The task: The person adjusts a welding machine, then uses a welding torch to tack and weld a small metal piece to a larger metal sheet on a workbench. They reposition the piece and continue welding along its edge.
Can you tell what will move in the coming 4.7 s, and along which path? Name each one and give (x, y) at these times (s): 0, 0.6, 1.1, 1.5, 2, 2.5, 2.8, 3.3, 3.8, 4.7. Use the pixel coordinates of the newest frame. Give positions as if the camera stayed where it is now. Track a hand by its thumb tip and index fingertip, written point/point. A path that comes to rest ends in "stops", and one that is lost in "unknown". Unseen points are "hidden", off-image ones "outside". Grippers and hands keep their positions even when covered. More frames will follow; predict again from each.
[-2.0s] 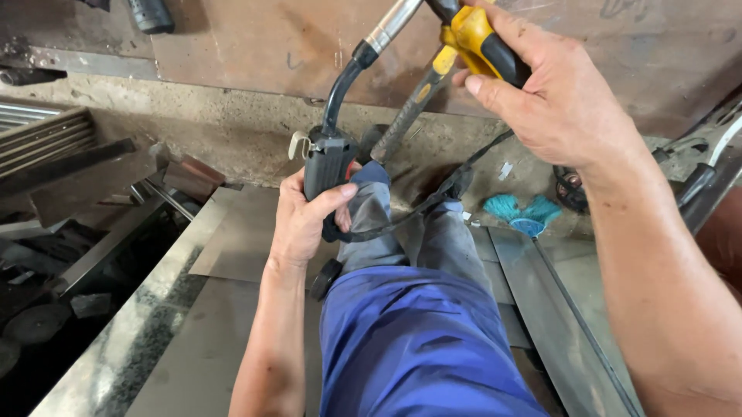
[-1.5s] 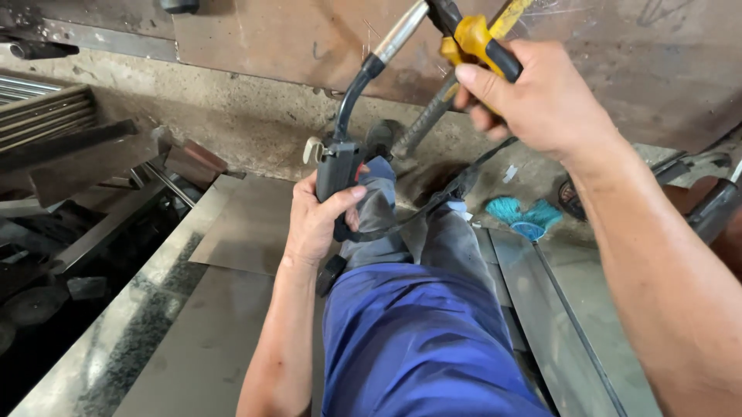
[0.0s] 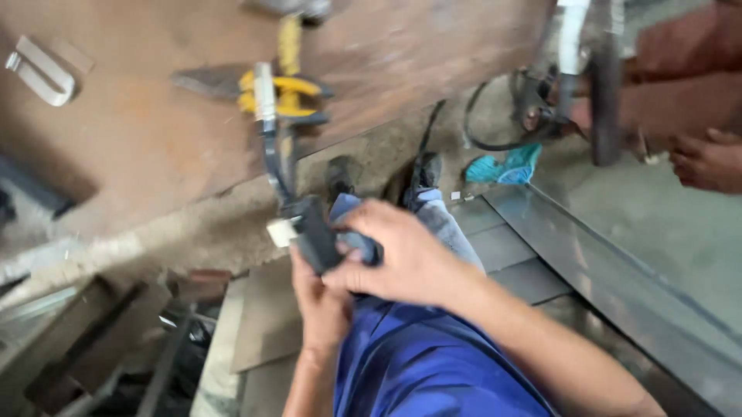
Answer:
black MIG welding torch: (311, 226) (667, 201) (741, 163) outside (729, 54) outside outside (542, 169) (239, 231) (233, 231)
ground clamp with black grips: (562, 64) (562, 64) (546, 53) (533, 79) (529, 68) (535, 28) outside (514, 20) stops
flat cut-out metal piece: (576, 9) (576, 9) outside (556, 24) (542, 21) outside outside outside stops
left hand: (349, 257)/(321, 221) (565, 129)/(526, 112) (559, 64)/(512, 75) (550, 86)/(508, 87) (542, 79)/(509, 83) (549, 35)/(507, 35) (535, 19)/(486, 8) (545, 225)/(521, 202) (234, 279)/(287, 262) (221, 278)/(275, 267)
right hand: (337, 268)/(347, 221) (665, 217)/(650, 199) (741, 177)/(720, 159) outside/(733, 87) (735, 57)/(704, 52) (725, 121)/(732, 80) outside (571, 195)/(545, 168) (264, 112)/(241, 60) (282, 100)/(270, 98)

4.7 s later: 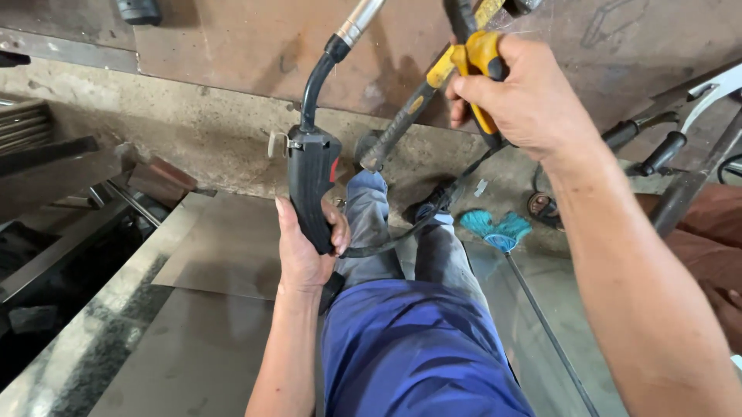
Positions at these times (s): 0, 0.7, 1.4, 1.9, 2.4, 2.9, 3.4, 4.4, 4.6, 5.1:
black MIG welding torch: (312, 162) (318, 170) (312, 171) (312, 178) (413, 179) (308, 175) (303, 147) (306, 146) (305, 143) (295, 151)
yellow-handled pliers: (478, 56) (439, 38) (408, 34) outside outside (400, 1) outside outside (412, 3) (406, 2)
left hand: (273, 201)/(328, 221) (274, 206)/(328, 225) (277, 207)/(330, 223) (278, 212)/(334, 230) (368, 201)/(429, 211) (273, 211)/(335, 232) (261, 176)/(318, 203) (265, 172)/(321, 199) (267, 175)/(321, 200) (256, 182)/(312, 207)
right hand: (473, 79)/(456, 68) (441, 75)/(430, 52) (394, 57)/(405, 25) (416, 46)/(434, 19) (468, 211)/(483, 151) (390, 44)/(419, 14) (465, 22)/outside (419, 24)/(437, 31) (401, 27)/(431, 43) (403, 38)/(401, 38)

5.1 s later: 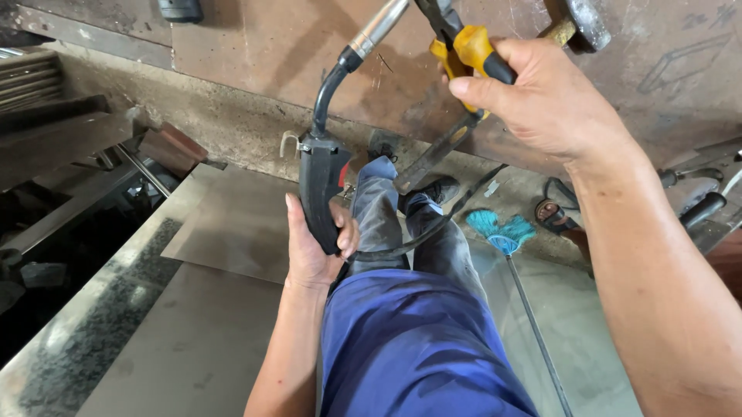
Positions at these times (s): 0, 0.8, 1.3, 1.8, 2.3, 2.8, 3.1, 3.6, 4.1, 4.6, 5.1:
black MIG welding torch: (322, 168) (315, 171) (315, 166) (354, 189) (689, 336) (730, 336) (725, 309) (714, 271) (666, 299) (677, 293) (664, 293)
yellow-handled pliers: (464, 49) (479, 84) (480, 81) (482, 31) stops
ground clamp with black grips: (699, 197) (699, 197) (699, 197) (699, 197) (699, 197) (692, 175) (653, 197) (655, 191) (600, 215) (609, 238) (612, 240)
flat cut-out metal piece: outside outside outside outside outside outside outside outside (694, 180) (687, 194) (686, 196)
left hand: (282, 197)/(335, 225) (275, 196)/(328, 227) (277, 193)/(329, 223) (317, 224)/(375, 251) (626, 347)/(611, 328) (717, 186)/(668, 177) (681, 208)/(632, 212) (682, 199)/(634, 214) (628, 226)/(588, 213) (624, 246)/(613, 240) (631, 252)/(608, 240)
right hand: (455, 85)/(450, 79) (470, 119)/(465, 103) (472, 108)/(486, 98) (488, 160)/(515, 120) (666, 350)/(659, 331) (717, 338)/(705, 330) (711, 317)/(708, 302) (716, 269)/(695, 265) (662, 300)/(641, 301) (673, 296)/(649, 295) (661, 290)/(637, 295)

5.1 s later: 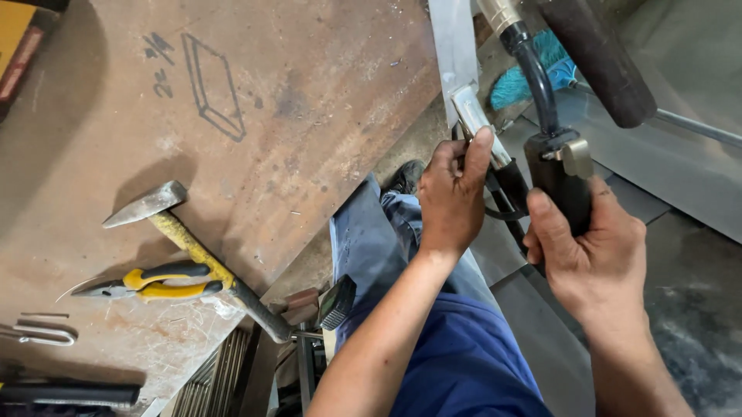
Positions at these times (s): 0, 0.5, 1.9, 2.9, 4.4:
black MIG welding torch: (560, 171) (548, 171) (534, 176) (565, 175) (547, 160)
left hand: (493, 152)/(478, 146) (485, 138)/(474, 155) stops
right hand: (534, 193)/(542, 198) (525, 194)/(533, 193) (505, 200)/(527, 196) (538, 203)/(543, 199) (523, 187)/(539, 163)

